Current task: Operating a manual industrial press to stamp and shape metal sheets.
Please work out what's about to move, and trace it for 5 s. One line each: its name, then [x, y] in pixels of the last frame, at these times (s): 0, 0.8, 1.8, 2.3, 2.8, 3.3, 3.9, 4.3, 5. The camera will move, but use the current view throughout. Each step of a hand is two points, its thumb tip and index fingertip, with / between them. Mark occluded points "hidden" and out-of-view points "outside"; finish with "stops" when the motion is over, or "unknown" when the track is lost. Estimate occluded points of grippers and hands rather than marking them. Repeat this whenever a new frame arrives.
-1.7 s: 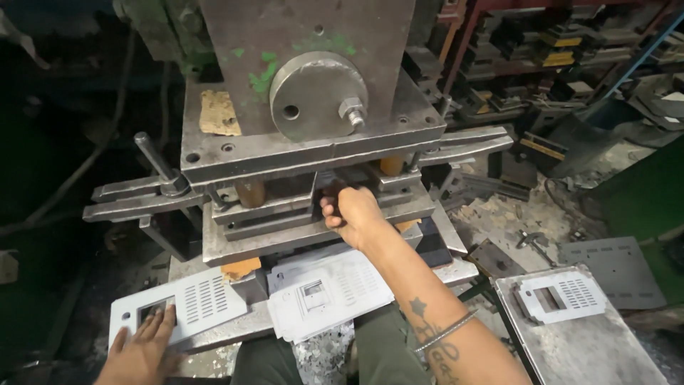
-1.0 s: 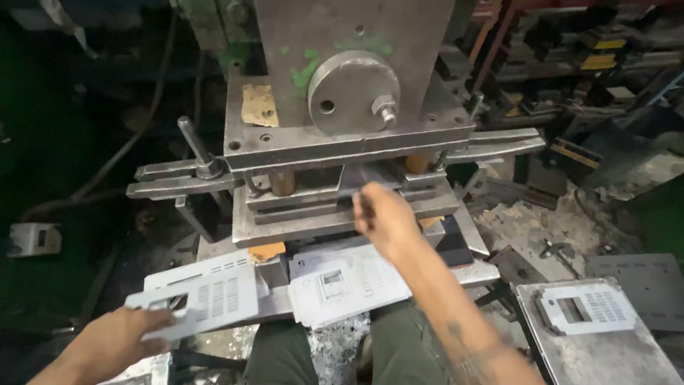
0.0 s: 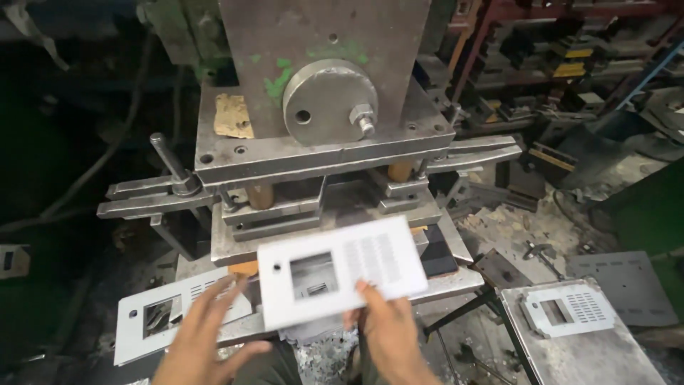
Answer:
white slotted metal sheet: [340, 271] [335, 188] [338, 188] [338, 184] [336, 292] stops
white slotted metal sheet: [180, 308] [180, 308] [180, 308] [173, 299] [250, 289] [334, 278] [322, 202] [319, 201] [330, 183]
left hand: [266, 349]/[244, 284] [196, 362]/[171, 309] [172, 341]/[175, 313] [162, 339]/[169, 317] unknown
right hand: [359, 283]/[353, 277] [341, 191]/[330, 197] [343, 198]/[335, 189] [347, 199]/[346, 202] [356, 343]/[354, 351] [362, 281]/[352, 277] [351, 199]/[347, 205] [344, 215]/[337, 222] [347, 191]/[345, 196]

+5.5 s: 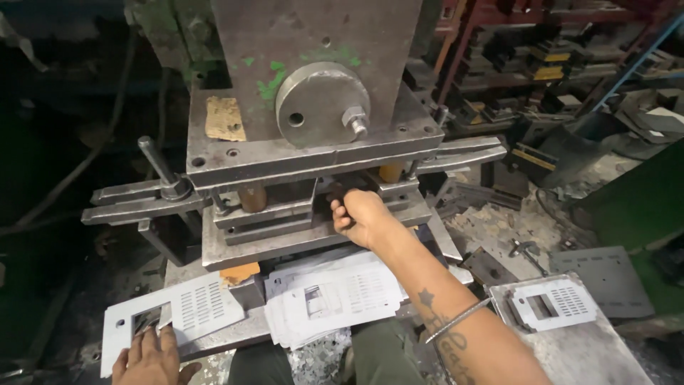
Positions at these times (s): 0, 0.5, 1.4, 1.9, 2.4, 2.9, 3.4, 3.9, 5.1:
white slotted metal sheet: [329, 189] [335, 188] [334, 194] [342, 284] [339, 295] [339, 295] [339, 295] [339, 295] hidden
white slotted metal sheet: [174, 314] [174, 314] [174, 314] [170, 311] [259, 344] [334, 190] [332, 188] [334, 189] [341, 279]
left hand: [195, 370]/[164, 325] [196, 368]/[165, 324] [158, 356]/[158, 323] [144, 353]/[143, 335] outside/[244, 366] [190, 361]/[163, 314] [191, 369]/[166, 318] [191, 369]/[168, 317] [141, 369]/[147, 346]
right hand: [345, 201]/[339, 197] [332, 200]/[327, 201] [330, 190]/[329, 193] [366, 309]/[365, 321] [295, 377]/[288, 369] [357, 212]/[348, 218] [332, 200]/[320, 207] [332, 198]/[330, 201] [368, 301]/[365, 313]

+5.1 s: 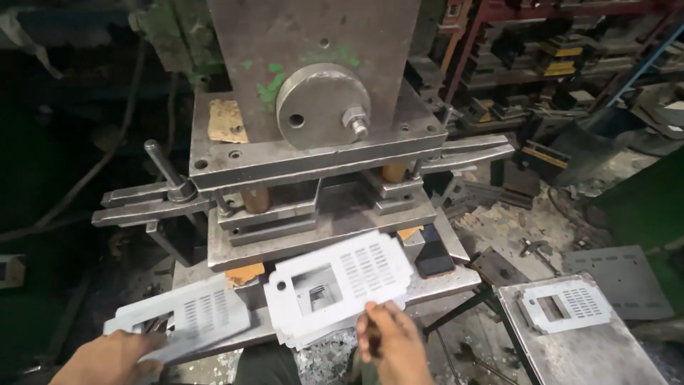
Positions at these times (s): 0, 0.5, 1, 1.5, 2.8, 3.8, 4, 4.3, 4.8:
white slotted metal sheet: [180, 319] [232, 360] [286, 351] [332, 194] [334, 191] [336, 293] [337, 298] [346, 291] [346, 291]
white slotted metal sheet: hidden [181, 316] [181, 316] [181, 316] [181, 316] [182, 312] [179, 315] [186, 326] [242, 275]
right hand: [371, 304]/[368, 315] [313, 375]/[304, 374] [321, 362]/[316, 347] [360, 214]/[349, 222] [335, 200]/[329, 202] [369, 307]/[362, 318] [363, 325]/[357, 348] [332, 357]/[331, 376] unknown

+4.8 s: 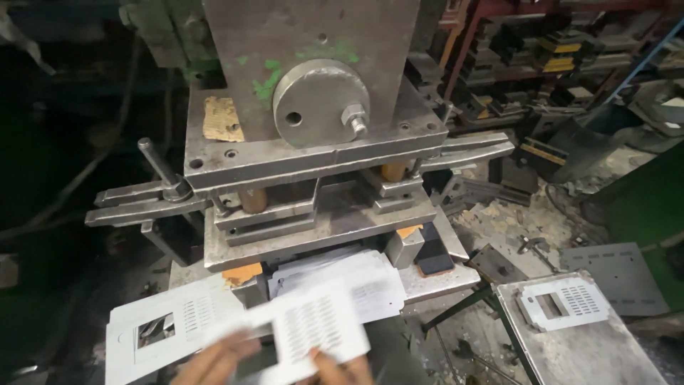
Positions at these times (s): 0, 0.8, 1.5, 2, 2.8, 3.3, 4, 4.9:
white slotted metal sheet: [236, 274] [329, 185] [331, 187] [331, 196] [337, 286] [328, 293] stops
white slotted metal sheet: [175, 324] [175, 324] [175, 324] [176, 311] [176, 334] [283, 309] [308, 229] [325, 187]

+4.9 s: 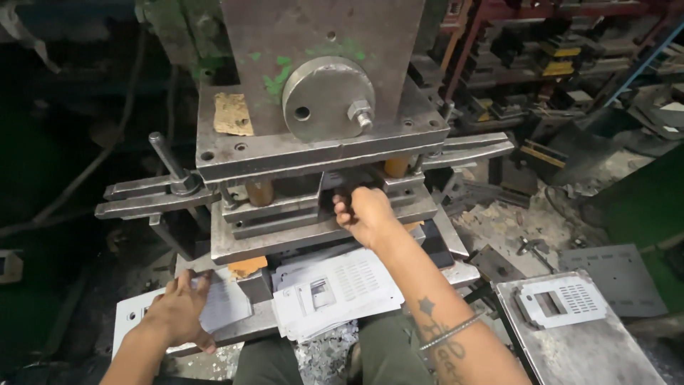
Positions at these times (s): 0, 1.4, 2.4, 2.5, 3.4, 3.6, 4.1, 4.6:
white slotted metal sheet: [337, 186] [328, 209] [336, 289] stops
white slotted metal sheet: [184, 310] [189, 309] [270, 342] [301, 321] [337, 187] [338, 188] [335, 185] [339, 190]
left hand: [207, 354]/[206, 273] [209, 346]/[205, 271] [235, 363]/[238, 309] [230, 367]/[213, 286] [214, 346]/[192, 290] [215, 348]/[195, 292] [214, 344]/[194, 289] [213, 344]/[197, 279]
right hand: [348, 190]/[341, 193] [351, 213]/[346, 222] [312, 351]/[311, 319] [341, 329]/[336, 309] [341, 193]/[330, 198] [350, 196]/[341, 193] [339, 197]/[332, 197] [341, 198]/[331, 196]

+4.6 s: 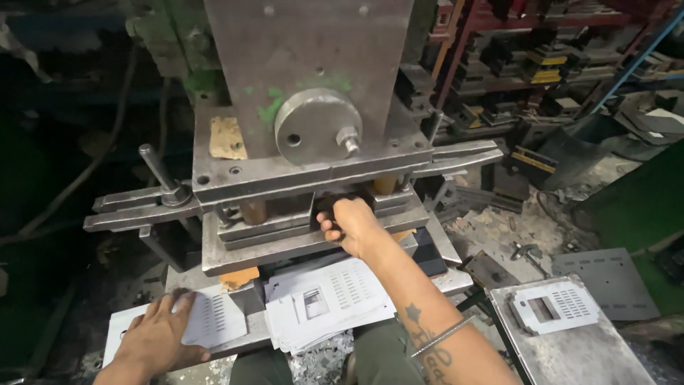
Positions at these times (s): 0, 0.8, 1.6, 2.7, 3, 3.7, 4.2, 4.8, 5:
white slotted metal sheet: [329, 200] [326, 210] [327, 299] [327, 299] [327, 299] [327, 299] [327, 299] hidden hidden
white slotted metal sheet: [177, 323] [172, 322] [199, 357] [329, 199] [324, 195] [328, 195] [331, 200] [328, 302] [328, 302]
white slotted metal sheet: hidden hidden [170, 325] [170, 325] [170, 325] [170, 325] [170, 325] [207, 353] [277, 362]
left hand: [204, 360]/[188, 293] [194, 357]/[190, 290] outside/[193, 330] [222, 355]/[195, 306] [220, 365]/[195, 306] [203, 361]/[196, 293] [198, 361]/[205, 284] [184, 374]/[194, 331] [241, 378]/[246, 344]
right hand: [332, 208]/[322, 206] [334, 221]/[326, 227] [329, 358]/[324, 367] [338, 223]/[326, 228] [330, 203]/[316, 207] [335, 207]/[325, 199] [336, 200]/[329, 201] [337, 353]/[334, 361] [326, 358]/[324, 349]

